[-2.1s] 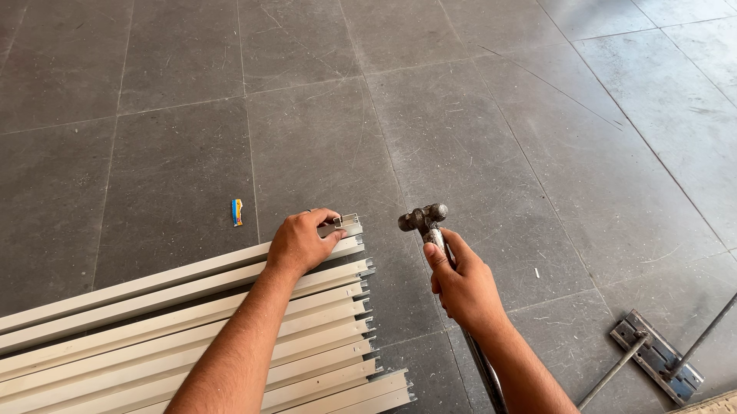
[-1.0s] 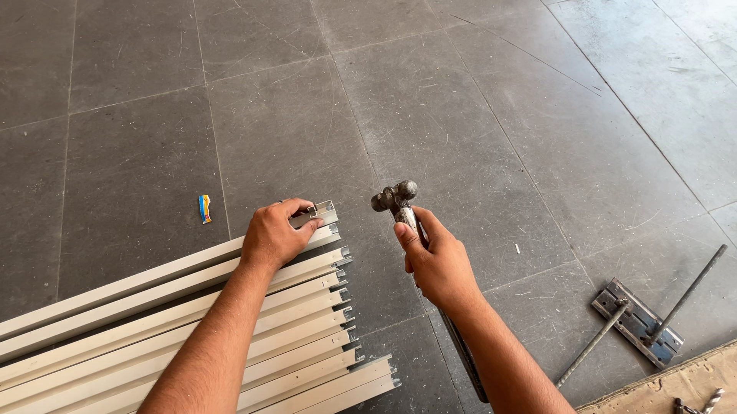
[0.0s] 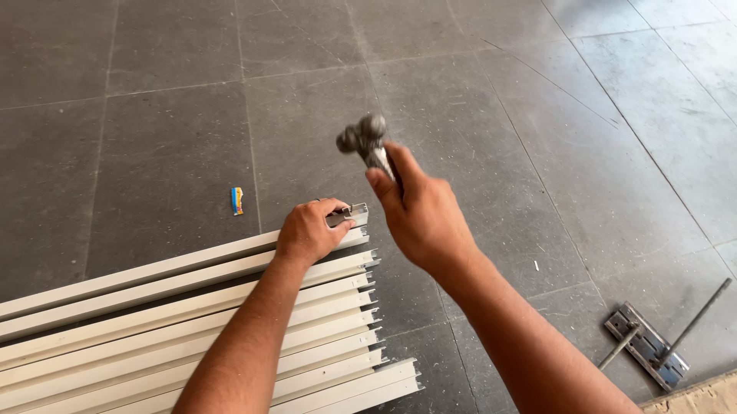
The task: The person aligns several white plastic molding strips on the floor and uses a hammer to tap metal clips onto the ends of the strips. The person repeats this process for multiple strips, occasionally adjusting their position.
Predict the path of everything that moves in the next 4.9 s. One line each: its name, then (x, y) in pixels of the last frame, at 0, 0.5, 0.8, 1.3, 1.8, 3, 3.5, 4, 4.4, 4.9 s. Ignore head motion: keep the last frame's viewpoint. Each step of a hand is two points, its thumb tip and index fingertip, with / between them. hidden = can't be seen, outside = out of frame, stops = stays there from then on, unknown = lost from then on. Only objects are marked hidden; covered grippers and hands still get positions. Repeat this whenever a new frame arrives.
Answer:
ball-peen hammer with steel handle: (394, 186) (449, 254) (472, 275) (499, 330) stops
small metal clip: (352, 214) (355, 211) (349, 195) (449, 310) (489, 352) (490, 376) stops
left hand: (352, 225)/(345, 210) (355, 222)/(347, 208) (352, 207)/(338, 194) (433, 309)/(420, 294) (364, 395)/(351, 346) outside/(316, 368) outside/(289, 386) outside/(286, 364) (294, 344)/(258, 299) (202, 336)/(180, 326)
right hand: (376, 180)/(384, 164) (436, 249)/(448, 232) (459, 271)/(475, 259) (459, 290)/(460, 277) (456, 329)/(466, 313) (442, 350)/(443, 331) (625, 343)/(523, 296) (687, 336)/(573, 276) (621, 331)/(536, 301) (664, 332)/(565, 298)

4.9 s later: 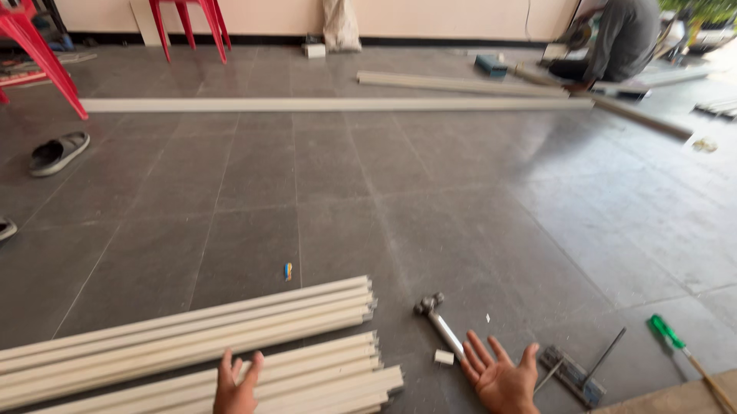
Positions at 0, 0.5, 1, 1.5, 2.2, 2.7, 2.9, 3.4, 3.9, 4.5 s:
bundle of white molding strips: (201, 391) (201, 391) outside outside outside outside outside outside outside outside
left hand: (249, 346)/(228, 350) (226, 392)/(206, 389) outside outside outside outside outside outside outside outside/(264, 404)
right hand: (538, 349)/(490, 342) (386, 406)/(391, 400) outside/(390, 395) outside/(387, 403) (398, 403)/(400, 398) (403, 404)/(406, 401) (404, 403)/(407, 398) (401, 407)/(403, 401) (397, 391)/(401, 387) (396, 391)/(396, 377)

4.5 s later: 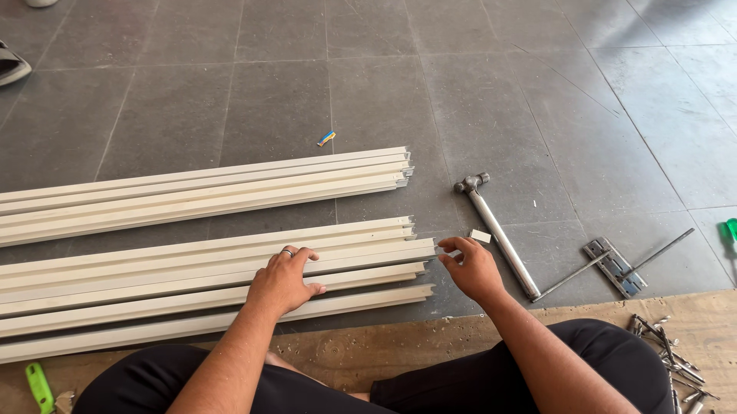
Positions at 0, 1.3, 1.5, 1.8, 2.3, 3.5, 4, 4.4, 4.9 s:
bundle of white molding strips: (196, 195) (198, 201) (156, 208) (161, 206) (169, 206) (190, 187) (213, 204) (180, 232) (169, 242)
bundle of white molding strips: (207, 285) (1, 111) stops
left hand: (326, 293)/(313, 260) (295, 225)/(275, 166) (292, 233)/(275, 171) (300, 230)/(282, 171) (302, 236)/(284, 176) (297, 219)/(293, 169) (248, 186)/(200, 181) (115, 258)/(155, 235) (131, 272)/(168, 231)
right hand: (441, 258)/(441, 246) (435, 174)/(432, 175) (419, 162)/(417, 165) (413, 169)/(422, 163) (402, 214)/(430, 173) (374, 208)/(375, 148) (381, 226)/(362, 171) (393, 247)/(392, 200) (307, 246)/(277, 224)

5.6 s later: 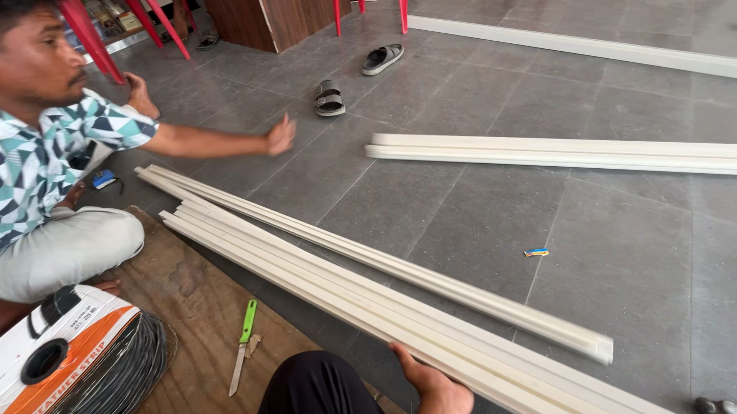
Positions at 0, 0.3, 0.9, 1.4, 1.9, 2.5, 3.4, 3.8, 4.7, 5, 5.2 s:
bundle of white molding strips: (391, 319) (400, 298) (387, 307) (367, 292) (413, 318) (404, 311) (387, 305) (391, 302) (403, 309) stops
left hand: (384, 315)/(413, 291) (385, 311)/(408, 295) (374, 308)/(389, 318) (425, 297)/(385, 284) (494, 412)/(508, 336) outside/(512, 338) outside/(509, 338) outside/(511, 338) (506, 411)/(512, 336) stops
right hand: (464, 380)/(438, 338) (503, 365)/(470, 330) outside outside/(566, 386) outside outside outside outside outside outside outside

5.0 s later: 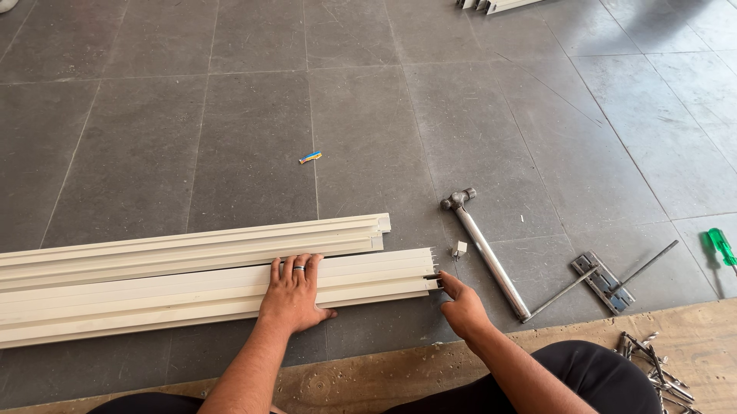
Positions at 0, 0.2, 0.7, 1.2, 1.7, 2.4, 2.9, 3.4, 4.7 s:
bundle of white molding strips: (196, 298) (193, 299) (134, 294) (145, 302) (129, 301) (181, 314) (217, 319) (185, 312) (189, 317)
left hand: (336, 318)/(316, 254) (335, 319)/(315, 254) (335, 325)/(318, 253) (310, 329)/(308, 262) (315, 327)/(311, 261) (308, 323)/(315, 277) (313, 304)/(318, 300) (322, 317)/(317, 273) (300, 331)/(300, 266)
right hand: (450, 312)/(443, 272) (439, 303)/(445, 265) (405, 317)/(411, 253) (409, 317)/(413, 258) (407, 320)/(413, 259) (380, 301)/(357, 286) (385, 292)/(359, 270) (394, 320)/(360, 261) (418, 304)/(407, 248)

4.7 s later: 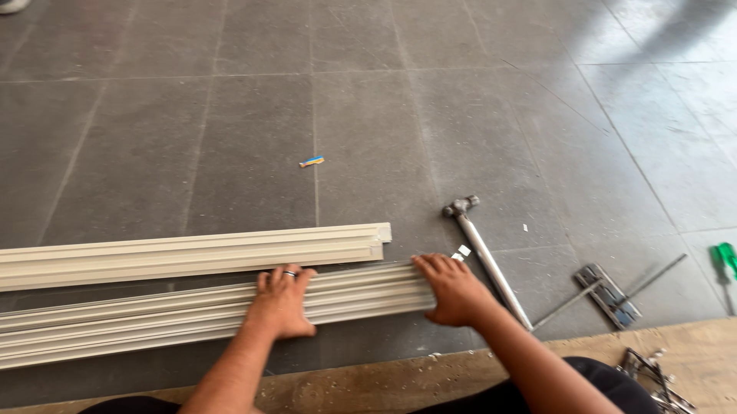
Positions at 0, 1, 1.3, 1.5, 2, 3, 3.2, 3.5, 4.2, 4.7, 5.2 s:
ball-peen hammer with steel handle: (489, 263) (489, 263) (489, 263) (489, 263) (489, 263) (489, 263) (489, 263) (489, 263) (489, 265) (482, 286) (497, 296)
small metal clip: (461, 253) (462, 250) (453, 259) (424, 278) (411, 297) (408, 312) stops
bundle of white molding strips: (196, 316) (209, 309) (216, 305) stops
left hand: (306, 336)/(308, 270) (328, 326)/(315, 261) (376, 298)/(365, 255) (417, 303)/(404, 273) (410, 311)/(401, 293) (410, 326)/(403, 307) (410, 325)/(405, 308) (411, 326)/(405, 309) (410, 326)/(406, 309) (412, 324)/(408, 306) (416, 322)/(407, 306)
right hand: (426, 314)/(417, 256) (456, 257)/(462, 231) (452, 266)/(454, 257) (430, 285)/(426, 275) (435, 303)/(430, 299) (479, 266)/(479, 258) (483, 261)/(486, 254) (478, 257)/(482, 249) (475, 265)/(484, 249) (470, 296)/(481, 300) (487, 305)/(496, 307)

